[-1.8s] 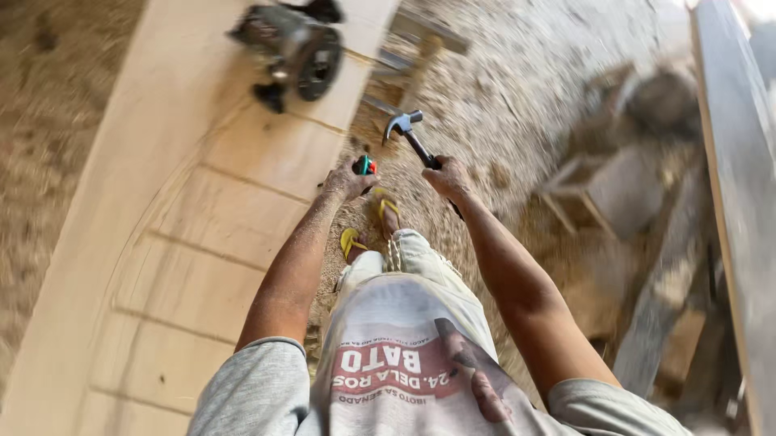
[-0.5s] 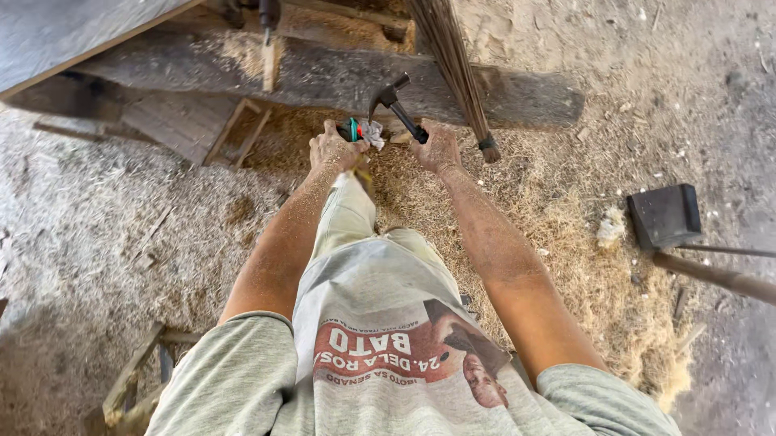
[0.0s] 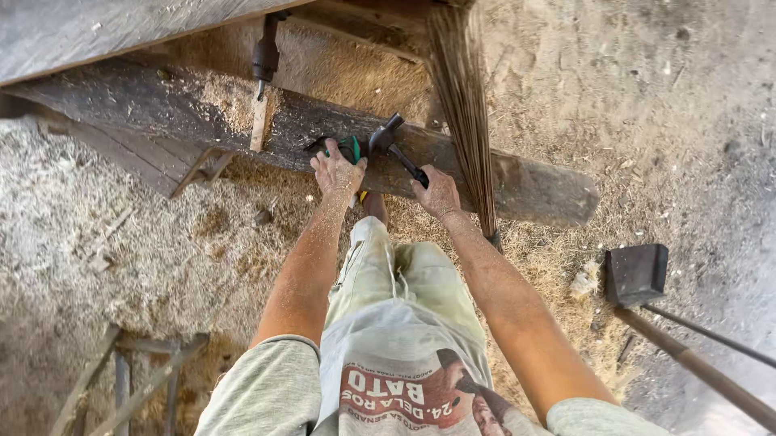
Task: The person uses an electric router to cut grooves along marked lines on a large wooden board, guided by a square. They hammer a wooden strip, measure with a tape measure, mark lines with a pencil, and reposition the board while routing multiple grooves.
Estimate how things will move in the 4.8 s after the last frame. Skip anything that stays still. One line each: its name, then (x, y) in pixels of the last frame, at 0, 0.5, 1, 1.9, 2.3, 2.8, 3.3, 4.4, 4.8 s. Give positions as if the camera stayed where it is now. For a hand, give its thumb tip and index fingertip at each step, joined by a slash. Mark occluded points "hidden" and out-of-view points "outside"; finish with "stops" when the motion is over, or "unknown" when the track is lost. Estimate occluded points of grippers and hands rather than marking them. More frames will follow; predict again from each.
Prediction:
black-handled claw hammer: (399, 153) (396, 145) (416, 168) (405, 183) (382, 199) (263, 340) outside outside outside
left hand: (373, 154)/(326, 128) (378, 142)/(374, 108) (389, 145)/(372, 148) (336, 277)/(334, 279) (318, 342)/(314, 337) (278, 406)/(283, 404) outside outside outside
right hand: (402, 172)/(413, 162) (389, 146)/(397, 140) (425, 158)/(427, 155) (396, 218)/(415, 187) (372, 225)/(387, 217) (269, 356)/(280, 341) outside outside outside

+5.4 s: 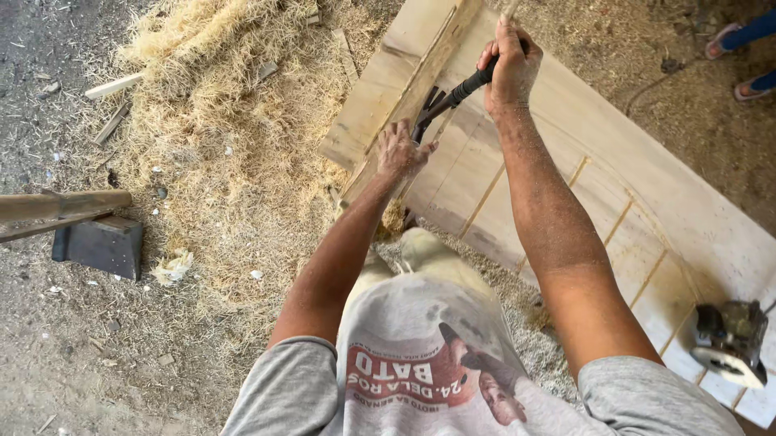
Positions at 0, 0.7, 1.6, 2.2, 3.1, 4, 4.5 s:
black-handled claw hammer: (458, 93) outside (476, 1) (476, 11) (417, 93) (360, 142) (440, 131)
left hand: (438, 143)/(407, 115) (447, 69)/(437, 61) (450, 51)/(445, 33) (457, 39)/(453, 2) (385, 188)/(336, 173) (370, 187)/(342, 169) (385, 195)/(382, 185)
right hand: (507, 3)/(500, 38) outside outside/(458, 12) outside (408, 29)/(398, 76) (350, 107)/(363, 144) (450, 68)/(436, 89)

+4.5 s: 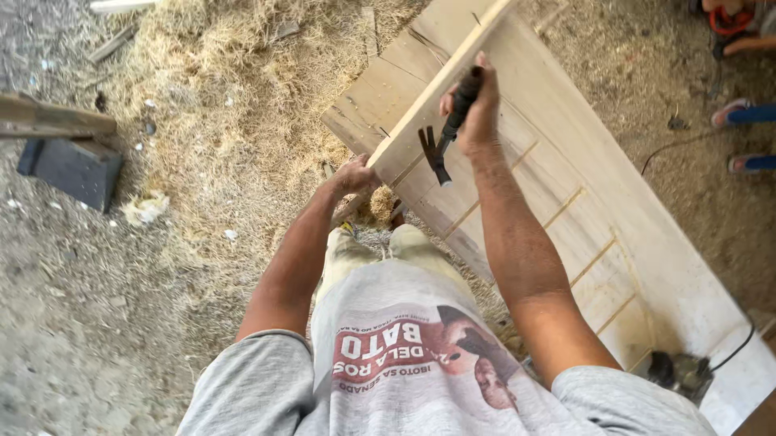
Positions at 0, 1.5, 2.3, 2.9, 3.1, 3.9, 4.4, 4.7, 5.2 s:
black-handled claw hammer: (451, 125) (374, 322) (354, 303) (356, 298) (372, 308) (368, 276) (351, 246) (374, 228) (357, 233)
long wooden strip: (439, 85) (341, 328) (329, 321) (328, 322) (333, 329) (298, 242) (298, 190) (300, 199) (296, 202)
left hand: (380, 179)/(379, 170) (348, 347)/(354, 350) (344, 354)/(352, 360) (350, 354)/(357, 353) (370, 363)/(361, 353) (358, 247)/(348, 248) (362, 231)/(360, 226) (355, 230)/(347, 232) (355, 226)/(346, 233)
right hand: (476, 62)/(456, 82) (375, 323)/(377, 326) (358, 292)/(356, 287) (360, 292)/(361, 299) (377, 306)/(376, 314) (381, 292)/(378, 296) (359, 256)/(366, 266) (381, 269)/(375, 260) (368, 246)/(374, 249)

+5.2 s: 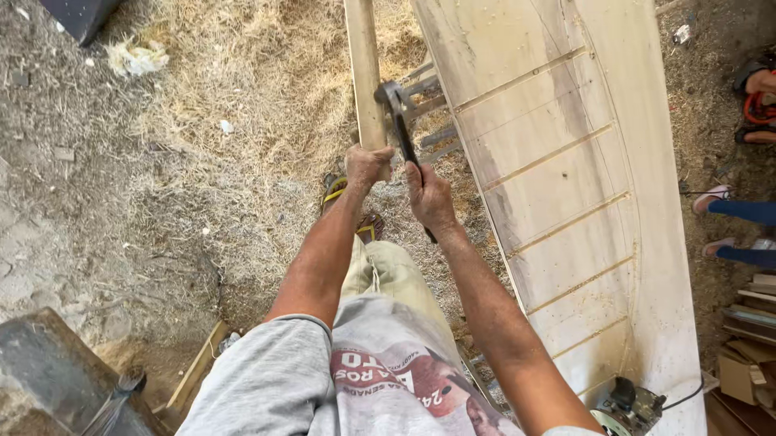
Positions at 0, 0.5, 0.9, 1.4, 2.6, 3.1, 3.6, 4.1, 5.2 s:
black-handled claw hammer: (405, 145) (254, 170) (156, 326) outside (44, 329) (16, 357) (27, 352) stops
long wooden strip: (365, 70) (188, 122) (73, 350) outside (54, 382) (34, 398) (52, 396) stops
left hand: (397, 143)/(380, 150) (267, 207)/(242, 200) (179, 375)/(157, 384) outside (101, 319)/(139, 347) (82, 347)/(128, 359) (30, 320)/(56, 327) outside outside
right hand: (410, 166)/(409, 176) (277, 219)/(290, 209) (187, 353)/(191, 337) outside (28, 342)/(11, 340) (24, 387)/outside outside outside outside

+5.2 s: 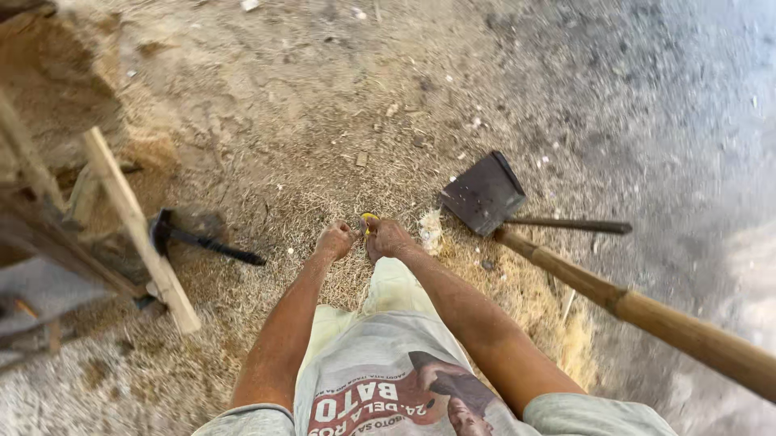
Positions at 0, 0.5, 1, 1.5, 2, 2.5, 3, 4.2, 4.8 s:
left hand: (368, 228)/(354, 227) (229, 326)/(228, 331) outside outside outside outside outside outside outside
right hand: (360, 227)/(363, 227) (219, 340)/(214, 331) outside outside outside outside outside outside outside

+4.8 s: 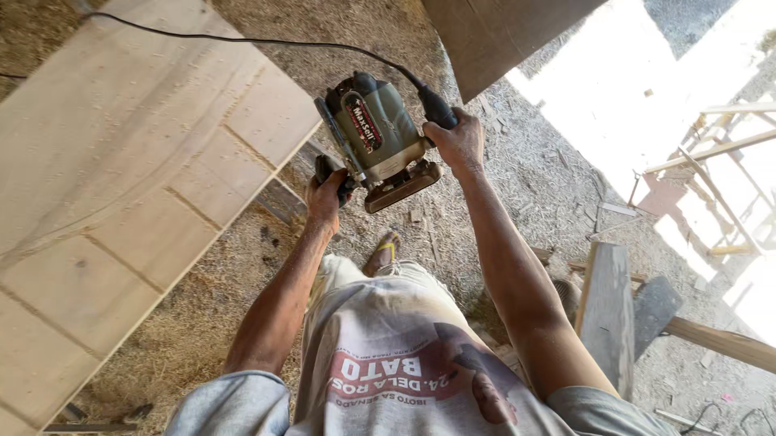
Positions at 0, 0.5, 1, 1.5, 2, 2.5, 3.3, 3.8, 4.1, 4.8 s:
grey electric router: (376, 139) (421, 92) outside outside outside outside (204, 2) outside outside outside
left hand: (340, 171)/(339, 173) (388, 116)/(386, 123) outside outside outside outside (196, 8)/(210, 18) outside/(202, 7) outside outside
right hand: (429, 129)/(438, 123) (479, 72)/(485, 71) outside outside outside outside outside outside outside outside

